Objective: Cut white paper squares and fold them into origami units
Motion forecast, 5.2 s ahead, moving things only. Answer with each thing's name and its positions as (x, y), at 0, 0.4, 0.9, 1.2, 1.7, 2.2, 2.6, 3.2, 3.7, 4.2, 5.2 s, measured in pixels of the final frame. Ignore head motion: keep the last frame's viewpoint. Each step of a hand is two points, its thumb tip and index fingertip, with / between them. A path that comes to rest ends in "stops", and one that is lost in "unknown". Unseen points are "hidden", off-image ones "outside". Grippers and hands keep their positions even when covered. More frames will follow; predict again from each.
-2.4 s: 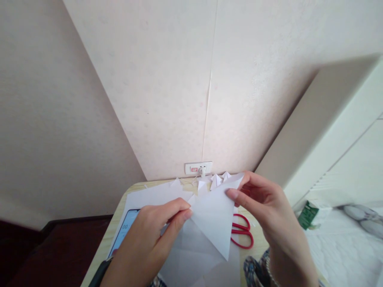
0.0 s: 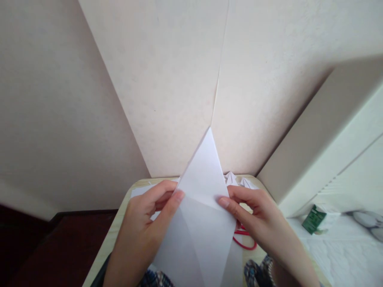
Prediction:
white origami paper sheet: (202, 203) (199, 203) (207, 219) (198, 218) (205, 234) (202, 215) (194, 213) (189, 216) (193, 203) (202, 196) (216, 193)
left hand: (184, 191)/(190, 199) (189, 192)/(191, 192) (159, 185)/(143, 157) (180, 210)/(187, 207) (191, 218)/(194, 223) (190, 199)/(188, 206) (183, 187)/(180, 182) (182, 185)/(184, 190) (152, 175)/(150, 182) (181, 184)/(177, 187) (189, 183)/(192, 207)
right hand: (213, 194)/(230, 222) (213, 201)/(223, 215) (219, 190)/(216, 202) (205, 206)/(206, 219) (211, 214)/(217, 231) (228, 208)/(221, 204) outside/(204, 200) (205, 262)/(186, 211) (227, 194)/(236, 154) (210, 190)/(206, 190) (228, 183)/(237, 207)

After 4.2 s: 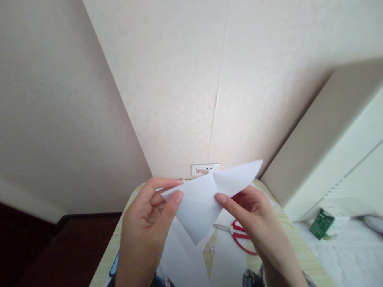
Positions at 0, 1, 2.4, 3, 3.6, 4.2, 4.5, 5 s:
white origami paper sheet: (205, 199) (219, 196) (215, 197) (219, 197) (200, 202) (199, 208) (195, 222) (194, 227)
left hand: (185, 188)/(180, 190) (192, 187)/(195, 210) (206, 198)/(207, 210) (202, 203)/(203, 213) (207, 214)/(202, 200) (207, 211)/(200, 198) (196, 199)/(190, 209) (171, 187)/(170, 193)
right hand: (212, 193)/(208, 193) (230, 186)/(239, 210) (229, 190)/(236, 213) (232, 189)/(237, 209) (217, 204)/(224, 219) (215, 211)/(225, 230) (210, 220)/(225, 242) (210, 224)/(223, 243)

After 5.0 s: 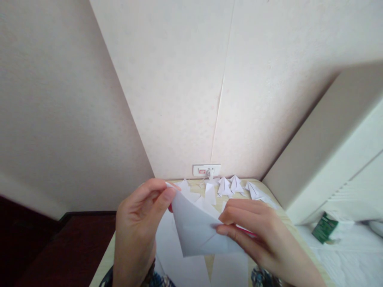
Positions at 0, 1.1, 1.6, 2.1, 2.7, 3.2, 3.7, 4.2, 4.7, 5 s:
white origami paper sheet: (197, 227) (202, 217) (198, 229) (229, 194) (212, 199) (200, 203) (217, 228) (222, 234) (220, 229) (220, 239)
left hand: (174, 186)/(174, 193) (193, 195)/(192, 197) (174, 186)/(173, 191) (200, 205)/(200, 211) (179, 189)/(175, 189) (187, 190)/(179, 185) (214, 213)/(214, 221) (216, 219)/(215, 199) (216, 207)/(217, 212) (221, 209)/(220, 213)
right hand: (214, 224)/(226, 244) (216, 213)/(231, 235) (213, 221)/(232, 242) (246, 192)/(251, 211) (223, 203)/(231, 223) (224, 199)/(227, 193) (217, 203)/(219, 211) (216, 204)/(220, 215) (220, 204)/(225, 221) (220, 207)/(224, 211)

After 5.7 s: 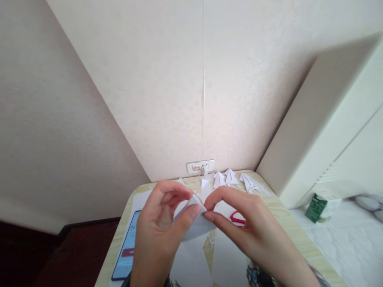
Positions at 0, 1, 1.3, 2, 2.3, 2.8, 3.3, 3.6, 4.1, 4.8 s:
white origami paper sheet: (199, 222) (196, 244) (201, 246) (200, 232) (203, 226) (202, 231) (205, 231) (214, 236) (217, 242) (221, 240)
left hand: (198, 200)/(192, 198) (192, 214)/(187, 213) (195, 215)/(191, 213) (188, 201)/(188, 205) (194, 202)/(199, 207) (195, 202)/(202, 203) (201, 205)/(206, 208) (200, 204)/(205, 204) (201, 208)/(204, 215) (204, 212)/(210, 222)
right hand: (200, 212)/(202, 216) (202, 214)/(203, 226) (198, 213)/(200, 225) (215, 198)/(210, 199) (207, 205)/(205, 210) (204, 201)/(206, 208) (202, 203)/(205, 212) (202, 206)/(202, 213) (203, 207)/(201, 215) (208, 208)/(211, 218)

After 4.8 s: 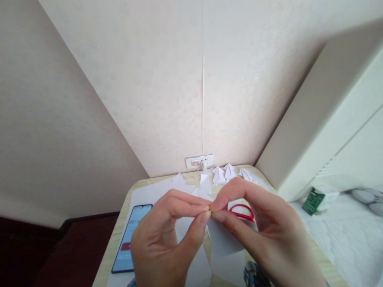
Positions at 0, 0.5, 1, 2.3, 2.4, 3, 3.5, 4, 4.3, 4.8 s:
white origami paper sheet: (223, 238) (218, 229) (211, 228) (208, 224) (208, 224) (205, 225) (219, 199) (200, 199) (191, 205) (199, 218)
left hand: (204, 208)/(212, 219) (196, 202)/(205, 213) (183, 194)/(188, 208) (202, 203)/(199, 206) (202, 202)/(196, 202) (156, 188)/(140, 182) (196, 208)/(201, 212) (171, 197)/(170, 194) (171, 196)/(163, 195) (194, 204)/(191, 193)
right hand: (209, 204)/(213, 215) (207, 203)/(208, 205) (203, 208)/(208, 213) (199, 205)/(209, 229) (198, 207)/(210, 230) (207, 210)/(218, 232) (221, 186)/(223, 201) (219, 185)/(222, 194) (216, 192)/(217, 193) (203, 204)/(207, 210)

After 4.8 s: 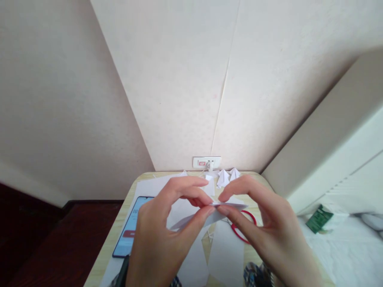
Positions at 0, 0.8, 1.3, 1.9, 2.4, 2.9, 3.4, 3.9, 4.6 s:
white origami paper sheet: (212, 214) (224, 210) (230, 201) (224, 199) (223, 192) (226, 190) (229, 187) (216, 179) (205, 213)
left hand: (207, 200)/(208, 188) (207, 201)/(212, 190) (195, 194)/(196, 185) (184, 182)/(177, 169) (188, 182)/(173, 152) (220, 215)/(236, 209) (233, 223)/(242, 202) (215, 198)/(217, 180) (211, 192)/(214, 185)
right hand: (217, 201)/(221, 207) (232, 190)/(235, 201) (257, 180)/(259, 186) (254, 181)/(256, 184) (250, 176)/(252, 179) (258, 172)/(256, 177) (248, 168)/(250, 178) (237, 167)/(238, 175) (225, 183)/(222, 188)

